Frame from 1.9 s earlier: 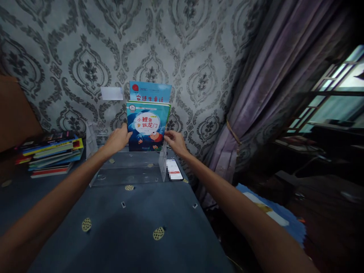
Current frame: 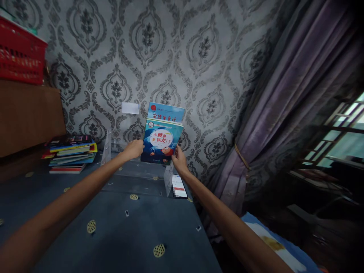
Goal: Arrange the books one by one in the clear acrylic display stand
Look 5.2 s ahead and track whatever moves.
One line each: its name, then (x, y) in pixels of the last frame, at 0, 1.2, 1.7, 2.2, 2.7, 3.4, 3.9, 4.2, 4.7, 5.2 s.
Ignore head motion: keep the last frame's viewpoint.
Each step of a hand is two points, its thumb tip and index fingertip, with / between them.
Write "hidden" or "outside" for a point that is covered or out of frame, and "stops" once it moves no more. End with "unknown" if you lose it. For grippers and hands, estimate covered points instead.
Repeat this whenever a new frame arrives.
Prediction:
magenta and purple science book: (72, 140) (72, 140) (72, 140) (72, 140) (72, 140) (75, 138) (75, 140) (73, 141) (71, 144) (66, 147)
left hand: (143, 147)/(142, 148) (138, 159)/(142, 149) (114, 209)/(124, 203) (109, 206)/(116, 205) (104, 201)/(111, 198) (74, 138)/(71, 136) (84, 142)/(78, 142) (80, 149)/(76, 144) (76, 152)/(74, 147) unknown
right hand: (171, 156)/(173, 142) (171, 161)/(173, 148) (142, 217)/(137, 205) (114, 245)/(103, 237) (114, 243)/(102, 243) (84, 256)/(78, 260) (86, 255)/(81, 259) (92, 248)/(78, 252) (89, 250)/(77, 253) (91, 252)/(79, 253)

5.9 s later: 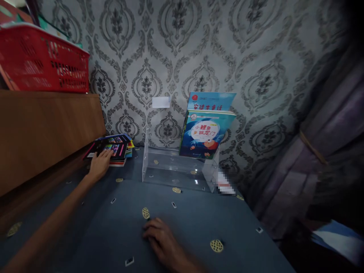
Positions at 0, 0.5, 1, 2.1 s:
magenta and purple science book: (108, 151) (112, 178) (111, 195) (151, 226)
left hand: (108, 159)/(115, 152) (113, 186)/(122, 181) (111, 205)/(121, 195) (144, 211)/(147, 197)
right hand: (151, 237)/(143, 237) (150, 238)/(142, 238) (149, 238)/(140, 239) (157, 226)/(152, 212)

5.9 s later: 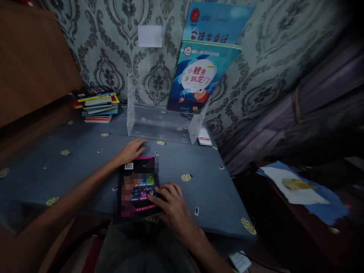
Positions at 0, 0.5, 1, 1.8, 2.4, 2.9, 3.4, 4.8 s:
magenta and purple science book: (138, 188) (141, 167) (151, 143) (158, 171) (162, 173) stops
left hand: (144, 149)/(149, 144) (126, 167)/(132, 159) (135, 140)/(141, 143) (147, 151)/(146, 143) (146, 157)/(149, 146) stops
right hand: (155, 209)/(147, 196) (152, 169)/(152, 167) (158, 155)/(156, 156) (170, 176)/(177, 185) (149, 164)/(145, 154) (170, 157)/(165, 151) (171, 156)/(166, 150) (177, 152)/(175, 151)

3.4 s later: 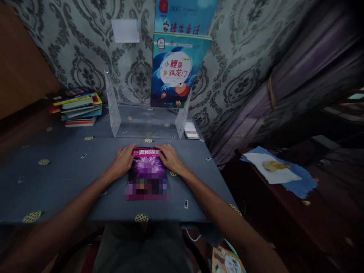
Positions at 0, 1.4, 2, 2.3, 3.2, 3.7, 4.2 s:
left hand: (134, 154)/(137, 146) (133, 154)/(136, 147) (130, 155)/(138, 150) (129, 154)/(137, 149) (139, 157)/(145, 153) (150, 180)/(160, 178) (145, 190)/(156, 188)
right hand: (158, 153)/(153, 147) (163, 149)/(162, 148) (161, 150)/(160, 149) (161, 149)/(159, 149) (161, 152)/(154, 149) stops

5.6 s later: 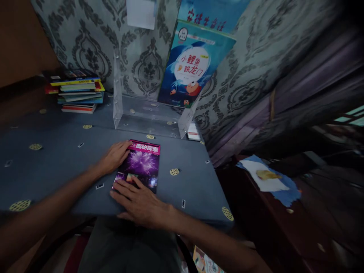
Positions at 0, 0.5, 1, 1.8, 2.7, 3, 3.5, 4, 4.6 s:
magenta and purple science book: (139, 167) (140, 167) (145, 163) (151, 135) (148, 157) (149, 159) (152, 155) (147, 148) (146, 147)
left hand: (129, 151)/(134, 145) (132, 148)/(133, 143) (141, 145)/(140, 143) (132, 128)/(137, 122) (139, 133)/(144, 137) (135, 134)/(150, 141) (141, 131)/(144, 135) (137, 127)/(137, 123) (125, 146)/(131, 143)
right hand: (116, 219)/(110, 195) (140, 197)/(139, 177) (142, 197)/(140, 177) (156, 149)/(154, 149) (158, 147)/(150, 152) (161, 145)/(149, 153) (169, 143)/(154, 146) (165, 142)/(156, 145) (166, 155)/(158, 148)

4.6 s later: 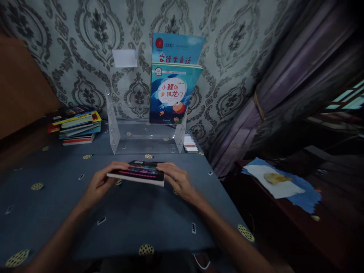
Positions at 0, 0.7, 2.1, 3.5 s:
magenta and purple science book: (140, 173) (138, 194) (137, 196) (138, 156)
left hand: (119, 175)/(126, 170) (111, 207)/(128, 201) (109, 209)/(128, 194) (117, 137)/(130, 139)
right hand: (162, 176)/(154, 170) (134, 176)/(128, 173) (152, 227)/(146, 221) (152, 166)/(150, 169)

